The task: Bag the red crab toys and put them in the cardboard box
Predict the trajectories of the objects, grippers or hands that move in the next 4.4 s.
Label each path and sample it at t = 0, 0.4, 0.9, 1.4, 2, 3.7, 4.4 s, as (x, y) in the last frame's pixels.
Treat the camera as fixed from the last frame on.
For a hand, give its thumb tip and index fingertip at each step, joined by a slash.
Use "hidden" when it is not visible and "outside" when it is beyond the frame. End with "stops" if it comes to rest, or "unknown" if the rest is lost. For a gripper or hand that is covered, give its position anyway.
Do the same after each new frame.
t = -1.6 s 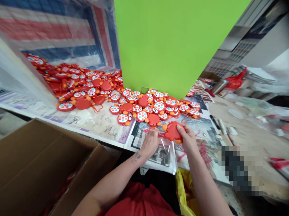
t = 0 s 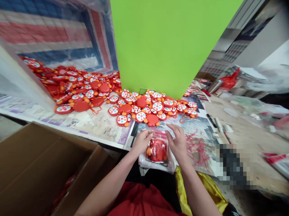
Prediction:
red crab toy: (152, 119) (152, 119) (152, 119) (152, 119) (152, 119) (151, 120) (175, 131)
right hand: (167, 131)/(165, 126) (156, 130)/(151, 123) (195, 131)/(192, 128) (168, 128)/(164, 128) (195, 135)/(188, 127) (150, 123)/(151, 114) (178, 129)/(181, 126)

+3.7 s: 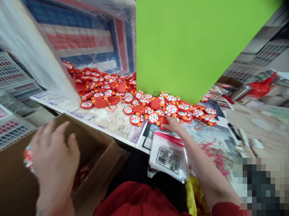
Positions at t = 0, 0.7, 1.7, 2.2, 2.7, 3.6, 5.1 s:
red crab toy: (163, 122) (190, 136) (174, 141) (170, 154) (170, 153) (167, 150) (15, 174)
clear plastic bag: (168, 155) (170, 154) (170, 154) (169, 153) (168, 153) (167, 151) (19, 173)
right hand: (162, 125)/(164, 116) (193, 135)/(197, 132) (184, 136)/(181, 136) (182, 137)/(181, 130) (174, 135)/(171, 127) (212, 138)/(207, 132) (149, 124)/(150, 112)

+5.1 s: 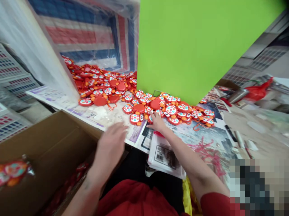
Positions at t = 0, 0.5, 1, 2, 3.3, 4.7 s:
red crab toy: (153, 118) (179, 126) (188, 137) (170, 146) (169, 151) (155, 140)
clear plastic bag: (166, 155) (166, 155) (171, 153) (171, 152) (170, 150) (158, 141)
left hand: (124, 133)/(127, 129) (168, 141)/(167, 138) (169, 141)/(168, 135) (171, 141)/(170, 142) (163, 136)/(168, 134) (147, 129)/(147, 130)
right hand: (149, 124)/(150, 112) (176, 130)/(179, 122) (190, 135)/(188, 132) (179, 139)/(175, 132) (179, 128)/(178, 125) (178, 136)/(175, 136)

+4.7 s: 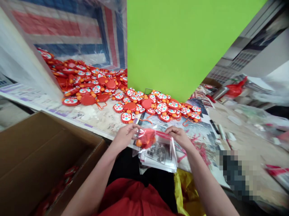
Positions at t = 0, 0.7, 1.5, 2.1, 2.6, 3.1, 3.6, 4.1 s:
red crab toy: (164, 118) (164, 121) (182, 125) (163, 133) (163, 133) (162, 134) (158, 151) (160, 149)
clear plastic bag: (159, 154) (159, 154) (160, 149) (161, 152) (160, 152) (158, 151) (159, 147) (160, 148)
left hand: (138, 128)/(138, 129) (157, 142)/(159, 141) (161, 139)/(160, 138) (162, 140)/(161, 139) (162, 140)/(161, 140) (161, 141)/(160, 139) (155, 132)/(152, 125) (158, 135)/(162, 134)
right hand: (169, 132)/(166, 133) (161, 124)/(166, 117) (185, 127)/(185, 119) (166, 129)/(162, 125) (171, 136)/(169, 134) (171, 139)/(171, 131) (174, 136)/(175, 130) (163, 134)/(160, 125)

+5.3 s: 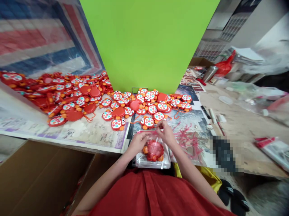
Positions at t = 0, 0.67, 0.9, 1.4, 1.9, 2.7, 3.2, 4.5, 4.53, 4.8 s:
red crab toy: (154, 150) (155, 145) (153, 144) (150, 144) hidden hidden hidden hidden hidden hidden
clear plastic bag: (153, 150) (154, 146) (153, 144) (150, 144) hidden hidden hidden hidden hidden hidden
red crab toy: (149, 121) (149, 121) (149, 121) (149, 121) (148, 122) (156, 113) (170, 120) (158, 128) (157, 129) (154, 142)
left hand: (148, 137)/(152, 135) (148, 137)/(146, 138) (146, 133)/(145, 134) (137, 132)/(134, 137) (55, 149)/(45, 139) (150, 136)/(149, 135) (156, 140)/(154, 138) (154, 141)/(154, 141) (154, 142)/(154, 141) (153, 140)/(152, 140)
right hand: (159, 128)/(158, 126) (179, 123)/(176, 122) (162, 133)/(160, 132) (161, 133)/(160, 135) (144, 128)/(145, 117) (155, 112)/(156, 112) (172, 120)/(173, 117) (160, 125)/(159, 119) (159, 125)/(157, 120) (148, 129)/(144, 130)

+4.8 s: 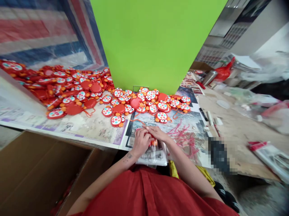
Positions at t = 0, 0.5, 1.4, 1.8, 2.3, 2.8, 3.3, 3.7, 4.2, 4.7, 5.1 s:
red crab toy: (152, 139) (151, 135) (152, 147) (152, 147) (151, 144) (151, 141) (161, 136) (159, 137) (155, 138) hidden hidden
clear plastic bag: (152, 150) (151, 149) (151, 147) (151, 146) (151, 145) (151, 141) (159, 137) (157, 137) (154, 138) hidden hidden
red crab toy: (162, 116) (162, 116) (162, 116) (162, 116) (162, 116) (162, 116) (162, 116) (162, 116) (162, 116) (160, 116) (169, 116)
left hand: (152, 138)/(150, 138) (151, 136)/(150, 137) (147, 133)/(150, 132) (147, 133)/(152, 132) (147, 134)/(146, 135) (146, 129)/(147, 128) (142, 128)/(140, 118) (151, 127)/(153, 125) (145, 126)/(144, 130) unknown
right hand: (148, 126)/(143, 127) (158, 133)/(155, 127) (150, 130)/(146, 124) (162, 125)/(160, 121) (189, 123)/(193, 116) (162, 130)/(161, 128) (172, 127)/(170, 127) (170, 125)/(169, 120) (169, 128)/(165, 129) (155, 118)/(161, 113) (166, 119)/(169, 112)

